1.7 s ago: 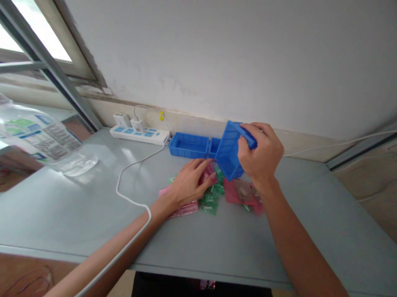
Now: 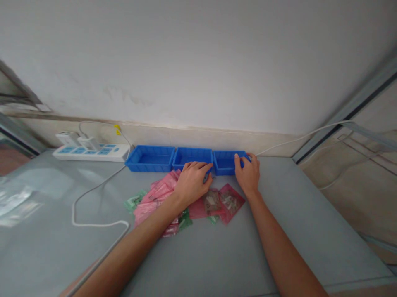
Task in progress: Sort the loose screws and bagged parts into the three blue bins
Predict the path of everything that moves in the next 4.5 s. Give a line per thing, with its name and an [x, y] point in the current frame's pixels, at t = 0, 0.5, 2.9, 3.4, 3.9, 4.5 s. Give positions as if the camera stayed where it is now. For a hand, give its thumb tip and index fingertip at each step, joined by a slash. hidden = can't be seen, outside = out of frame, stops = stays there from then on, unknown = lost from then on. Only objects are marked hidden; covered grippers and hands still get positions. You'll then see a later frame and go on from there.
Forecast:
pink bag of metal parts: [205, 204] [205, 204] [205, 204] [205, 203] [209, 176] [203, 172]
left hand: [210, 174]/[215, 166] [208, 172]/[214, 165] [185, 184]/[192, 179] [189, 189]/[196, 188] [195, 186]/[197, 179] [193, 180]/[188, 189]

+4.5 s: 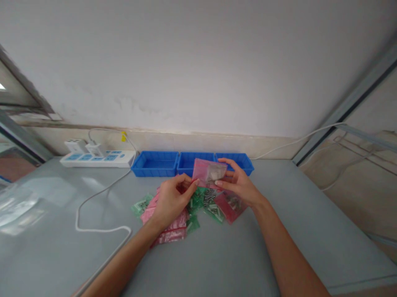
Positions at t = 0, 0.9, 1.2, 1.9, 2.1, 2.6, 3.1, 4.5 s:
pink bag of metal parts: [209, 173] [229, 164] [231, 163] hidden hidden hidden hidden hidden
pink bag of metal parts: [231, 205] [231, 205] [232, 200] [227, 176] [224, 169] [232, 160] [230, 164] [230, 164]
silver screw: hidden hidden hidden [226, 194] [226, 194] [226, 194] [226, 194] [218, 186]
left hand: [200, 181]/[195, 190] [220, 180]/[222, 168] [216, 187]/[221, 181] [220, 179]/[218, 181] [216, 174]/[213, 174] [221, 186]/[220, 173] [218, 185]/[219, 173] [207, 185]/[211, 182]
right hand: [216, 179]/[219, 160] [236, 162]/[235, 165] [234, 205]/[228, 186] [228, 186]/[234, 182] [230, 173]/[228, 169] [239, 160]/[239, 158] [236, 162]/[233, 163] [220, 187]/[219, 189]

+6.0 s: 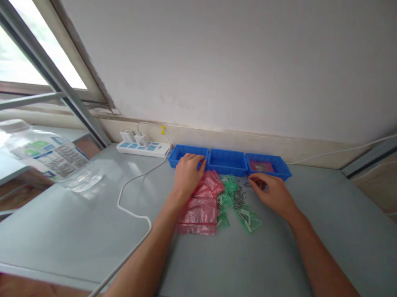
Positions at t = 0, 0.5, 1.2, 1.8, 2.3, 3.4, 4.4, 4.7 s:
silver screw: hidden hidden [249, 184] [247, 185] [217, 161] [197, 156] hidden hidden
silver screw: hidden hidden hidden hidden hidden [248, 177] [219, 167] [200, 162]
left hand: [205, 162]/[207, 160] [236, 182]/[239, 180] [234, 183]/[240, 177] [238, 187]/[244, 181] [214, 163]/[215, 163] [230, 172]/[230, 169] [217, 170]/[218, 171] [200, 162]/[199, 163]
right hand: [251, 182]/[247, 181] [251, 185]/[251, 189] [248, 187]/[250, 180] [247, 189]/[249, 178] [250, 182]/[247, 178] [252, 180]/[246, 176] [243, 178]/[242, 175] [248, 177]/[248, 174]

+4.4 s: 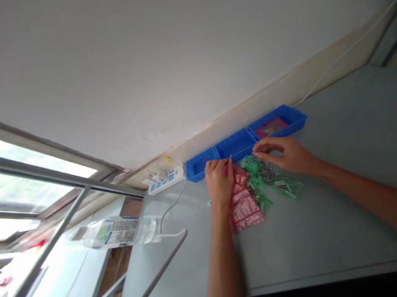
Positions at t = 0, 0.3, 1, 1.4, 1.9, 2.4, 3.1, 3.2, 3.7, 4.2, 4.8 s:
silver screw: [230, 158] [212, 163] hidden hidden hidden hidden hidden hidden hidden hidden hidden
silver screw: hidden hidden hidden hidden hidden hidden [267, 151] [265, 149] [255, 160] [211, 156] hidden
left hand: [230, 162]/[232, 162] [212, 164]/[212, 165] [245, 167]/[247, 164] [252, 168]/[253, 165] [252, 166]/[254, 164] [252, 165]/[253, 162] [258, 166]/[258, 162] [257, 165]/[257, 159] [259, 166]/[257, 165] [213, 158]/[213, 159] [241, 165]/[243, 163]
right hand: [255, 156]/[254, 153] [259, 152]/[258, 148] [265, 161]/[261, 160] [269, 166]/[262, 164] [269, 165]/[265, 166] [267, 157]/[262, 161] [281, 157]/[267, 155] [277, 156]/[265, 153] [257, 164]/[264, 151] [263, 152]/[264, 153] [251, 168]/[260, 166]

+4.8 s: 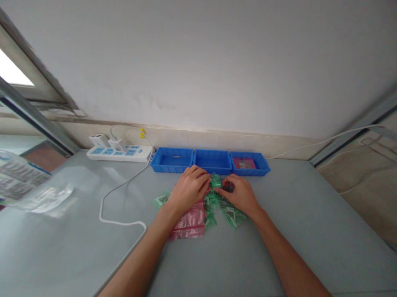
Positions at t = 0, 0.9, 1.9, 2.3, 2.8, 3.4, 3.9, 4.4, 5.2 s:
green bag of screws: [215, 182] [214, 164] stops
green bag of screws: [234, 215] [234, 215] [238, 200] [232, 180] [207, 158] [205, 163] stops
silver screw: hidden hidden hidden hidden hidden hidden [237, 189] [233, 189] [204, 167]
left hand: [210, 181]/[212, 179] [207, 168]/[211, 160] [220, 179]/[225, 174] [229, 187]/[230, 171] [210, 165]/[211, 159] [220, 183]/[224, 180] [220, 184]/[223, 181] [222, 185]/[225, 184] [205, 168]/[204, 167]
right hand: [215, 187]/[222, 189] [230, 173]/[229, 178] [238, 199]/[243, 194] [234, 178]/[239, 175] [233, 175]/[234, 177] [232, 190]/[232, 192] [237, 191]/[238, 191] [236, 190]/[236, 194] [228, 182]/[228, 181]

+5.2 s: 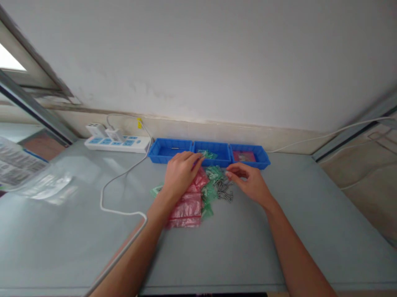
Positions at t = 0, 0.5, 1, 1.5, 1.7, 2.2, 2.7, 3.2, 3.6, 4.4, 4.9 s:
silver screw: hidden [231, 185] [231, 176] [222, 173] [203, 155] hidden hidden hidden hidden hidden hidden
silver screw: hidden hidden hidden hidden hidden [228, 181] [229, 177] [227, 174] [210, 163] hidden hidden
left hand: [203, 160]/[202, 158] [211, 166]/[211, 167] [217, 174]/[220, 171] [222, 178]/[218, 178] [202, 159]/[201, 161] [200, 159]/[200, 161] [209, 164]/[209, 166] [223, 179]/[224, 176] [209, 164]/[207, 166] [212, 166]/[208, 172] [213, 167]/[209, 173]
right hand: [226, 174]/[226, 173] [234, 186]/[232, 185] [232, 177]/[234, 178] [223, 173]/[225, 172] [227, 174]/[225, 170] [232, 183]/[228, 183] [233, 176]/[233, 178] [230, 169]/[229, 165] [227, 171]/[226, 166] [229, 179]/[226, 181] [231, 176]/[228, 178]

